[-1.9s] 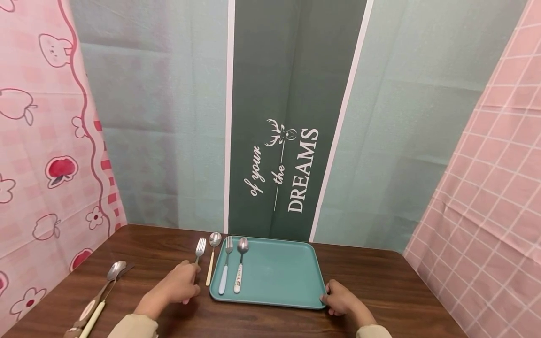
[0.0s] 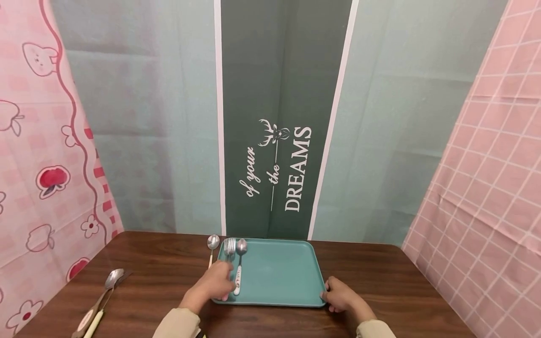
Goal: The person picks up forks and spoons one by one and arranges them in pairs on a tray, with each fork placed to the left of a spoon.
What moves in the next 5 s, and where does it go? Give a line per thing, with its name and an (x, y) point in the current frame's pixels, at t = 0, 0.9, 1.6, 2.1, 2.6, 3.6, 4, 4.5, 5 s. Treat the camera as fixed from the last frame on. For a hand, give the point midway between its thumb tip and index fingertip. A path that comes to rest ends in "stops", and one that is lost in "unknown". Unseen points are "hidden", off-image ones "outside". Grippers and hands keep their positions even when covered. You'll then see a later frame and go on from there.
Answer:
pink-handled fork: (229, 262) (252, 262) (259, 262) (259, 262) (260, 263) stops
left hand: (235, 287) (255, 286) (263, 287) (264, 290) (265, 291) (272, 287) (272, 281) (260, 282) (243, 272)

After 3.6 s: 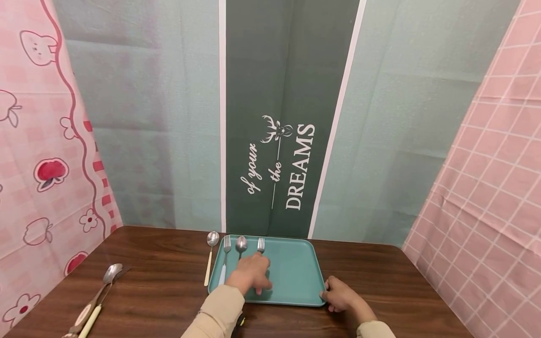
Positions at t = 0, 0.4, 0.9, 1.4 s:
left hand: (272, 285) (272, 280) (259, 280) (243, 271)

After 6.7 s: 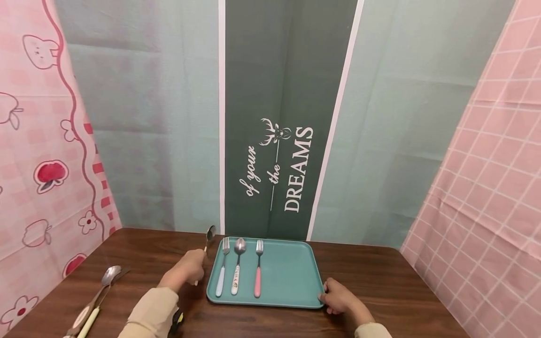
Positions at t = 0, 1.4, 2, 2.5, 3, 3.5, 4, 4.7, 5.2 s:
round spoon with thin cream handle: (205, 251) (242, 255) (248, 258) (257, 261) (265, 264) (269, 265) stops
left hand: (205, 273) (245, 271) (251, 275) (262, 278) (269, 280) (273, 285) (277, 288) (277, 294) (279, 295)

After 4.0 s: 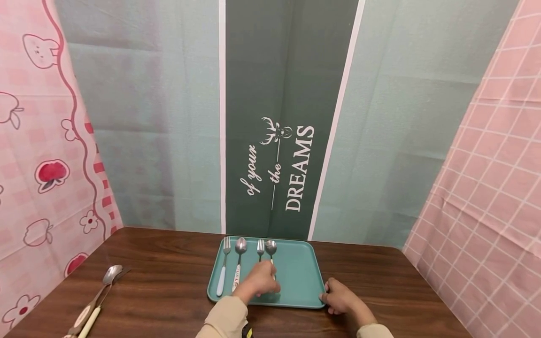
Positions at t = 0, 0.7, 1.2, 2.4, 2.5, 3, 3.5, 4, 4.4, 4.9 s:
left hand: (277, 288) (278, 294) (280, 295) (281, 288) (280, 288) (260, 287) (239, 288) (217, 289) (197, 290) (178, 291)

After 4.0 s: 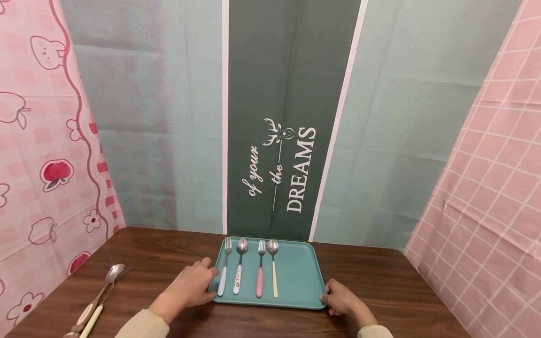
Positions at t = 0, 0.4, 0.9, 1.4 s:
left hand: (218, 289) (198, 290) (179, 290) (161, 291)

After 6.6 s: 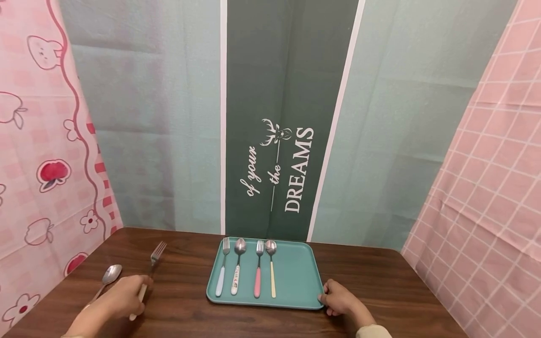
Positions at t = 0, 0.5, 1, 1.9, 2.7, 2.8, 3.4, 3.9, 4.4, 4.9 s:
large fork with pale yellow handle: (148, 280) (162, 278) (176, 276) (206, 276) (225, 269) (227, 269) (240, 267) (251, 267) (260, 265) (273, 268)
left hand: (148, 300) (163, 296) (177, 295) (209, 295) (228, 287) (230, 287) (245, 284) (257, 283) (266, 279) (280, 284)

